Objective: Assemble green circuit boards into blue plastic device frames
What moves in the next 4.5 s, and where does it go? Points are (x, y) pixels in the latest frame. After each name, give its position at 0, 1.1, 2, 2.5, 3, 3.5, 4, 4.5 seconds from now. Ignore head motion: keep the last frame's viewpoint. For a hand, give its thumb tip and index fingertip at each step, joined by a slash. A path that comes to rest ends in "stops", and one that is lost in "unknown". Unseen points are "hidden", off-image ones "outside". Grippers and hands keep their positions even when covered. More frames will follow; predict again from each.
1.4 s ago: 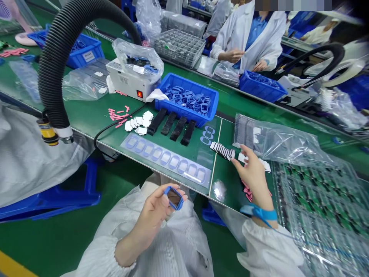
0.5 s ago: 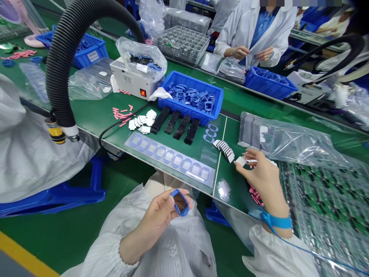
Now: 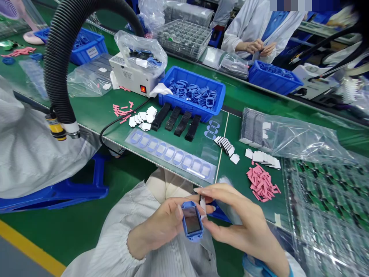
blue plastic device frame with screen: (192, 221) (192, 221) (177, 199) (174, 206) (99, 207) (33, 209) (90, 159) (56, 172)
white backlight plate: (202, 205) hidden (187, 189) (187, 194) (148, 192) (81, 152) (100, 154) (78, 152)
left hand: (181, 208)/(206, 217) (182, 206)/(202, 218) (172, 188)/(188, 195) (167, 190)/(185, 205) unknown
right hand: (204, 215)/(200, 193) (203, 221)/(192, 198) (236, 191)/(234, 194) (219, 194)/(217, 191) (153, 188)/(139, 184) (80, 151)/(74, 152) (98, 153)/(95, 153) (79, 151)/(74, 152)

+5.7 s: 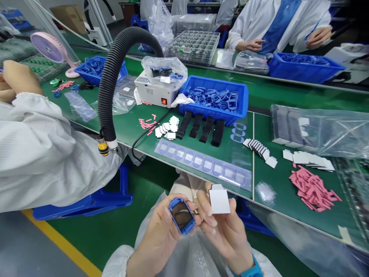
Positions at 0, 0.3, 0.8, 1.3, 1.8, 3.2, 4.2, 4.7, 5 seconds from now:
blue plastic device frame with screen: (182, 215) (199, 214) (211, 213) (213, 210) (215, 216) (226, 216) (224, 211) (231, 214) (236, 219)
white backlight plate: (219, 200) (239, 221) (215, 214) (214, 209) (214, 213) (227, 215) (224, 211) (229, 214) (232, 219)
left hand: (169, 205)/(184, 199) (187, 210)/(198, 197) (210, 220)/(210, 198) (207, 208)/(216, 201) (207, 205)/(216, 202) (218, 205)/(229, 204) (215, 209)/(226, 196) (239, 246)/(246, 222) (234, 232)/(243, 226)
right hand: (232, 199)/(209, 200) (247, 235)/(239, 213) (222, 223)/(218, 216) (235, 249)/(216, 216) (306, 185)/(307, 186) (261, 242)/(237, 230) (227, 224)/(234, 204) (234, 222)/(238, 210) (235, 226)/(239, 218)

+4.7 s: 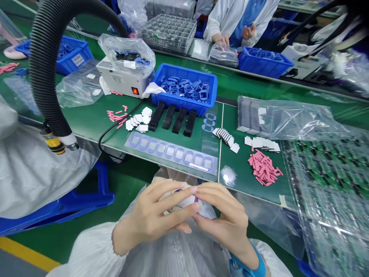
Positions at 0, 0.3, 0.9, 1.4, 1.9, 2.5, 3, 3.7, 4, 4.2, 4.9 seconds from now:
blue plastic device frame with screen: (188, 200) (195, 204) (186, 177) (184, 205) (179, 189) (214, 162) (234, 117) (58, 226) (71, 185) (93, 166) (96, 169)
blue-rimmed clear lens cover: (208, 128) (208, 128) (208, 128) (201, 145) (200, 173) (210, 192) (222, 214) (92, 167) (97, 165) (109, 164) (121, 175)
clear backing sheet with lens covers: (208, 135) (208, 135) (208, 135) (201, 152) (201, 161) (207, 152) (211, 145) (215, 137) stops
left hand: (190, 229)/(199, 206) (191, 216)/(200, 210) (189, 177)/(192, 171) (185, 197)/(192, 196) (178, 189)/(183, 180) (215, 156)/(217, 152) (237, 116)/(236, 113) (62, 219)/(53, 212) (70, 182)/(71, 176) (86, 164)/(92, 160) (93, 166)/(97, 162)
right hand: (193, 208)/(194, 196) (195, 210)/(196, 203) (220, 192)/(214, 185) (214, 176)/(212, 164) (205, 177)/(204, 162) (214, 183)/(213, 174) (226, 227)/(224, 199) (87, 163)/(81, 166) (89, 165)/(85, 167) (100, 163)/(96, 163) (116, 171)/(109, 175)

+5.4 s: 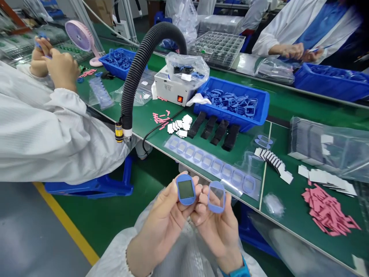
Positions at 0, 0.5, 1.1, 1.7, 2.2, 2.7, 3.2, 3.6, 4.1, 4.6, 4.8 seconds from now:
blue plastic device frame with screen: (186, 189) (208, 192) (211, 195) (214, 199) (234, 196) (238, 219) (232, 224) (227, 213) (228, 215) (230, 217) (229, 213)
blue-rimmed clear lens cover: (216, 197) (252, 211) (219, 200) (219, 204) (236, 200) (238, 222) (232, 227) (227, 216) (229, 218) (230, 219) (229, 216)
left hand: (178, 180)/(191, 176) (196, 184)/(211, 182) (210, 197)/(211, 183) (215, 208)/(216, 192) (227, 211)/(239, 193) (232, 222)/(240, 214) (237, 227)/(236, 226) (219, 210)/(228, 211) (222, 213)/(229, 216) (229, 223)/(227, 219) (222, 214)/(220, 216)
right hand: (223, 193)/(204, 191) (264, 205)/(233, 201) (216, 210)/(228, 188) (215, 212)/(227, 191) (225, 205)/(240, 187) (231, 213)/(228, 204) (231, 223)/(228, 220) (226, 213)/(227, 212) (225, 214)/(231, 206) (236, 219)/(237, 216) (234, 216)/(233, 213)

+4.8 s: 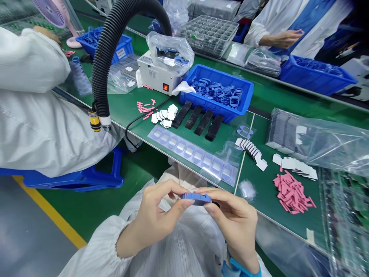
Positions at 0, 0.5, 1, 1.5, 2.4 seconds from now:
blue plastic device frame with screen: (197, 198) (197, 191) (204, 189) (207, 192) (197, 184)
blue-rimmed clear lens cover: (197, 200) (197, 194) (204, 191) (207, 194) (197, 185)
left hand: (190, 199)/(188, 201) (192, 193)/(192, 196) (199, 191)/(202, 188) (203, 191)/(202, 191) (194, 189)/(194, 181)
right hand: (202, 200)/(200, 198) (203, 194)/(200, 191) (194, 190)/(207, 184) (199, 192)/(209, 190) (203, 189)/(200, 186)

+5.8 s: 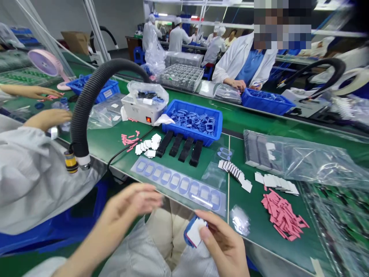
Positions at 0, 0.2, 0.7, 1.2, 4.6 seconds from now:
blue plastic device frame with screen: (195, 232) (191, 237) (192, 231) (194, 233) (198, 242)
white backlight plate: (196, 232) (192, 237) (192, 231) (193, 231) (197, 241)
pink connector strip: (191, 241) (189, 250) (195, 245) (199, 246) (206, 256)
right hand: (200, 226)/(194, 213) (199, 227)/(185, 217) (190, 264)/(195, 210) (191, 255)/(201, 215) (218, 237)/(221, 220)

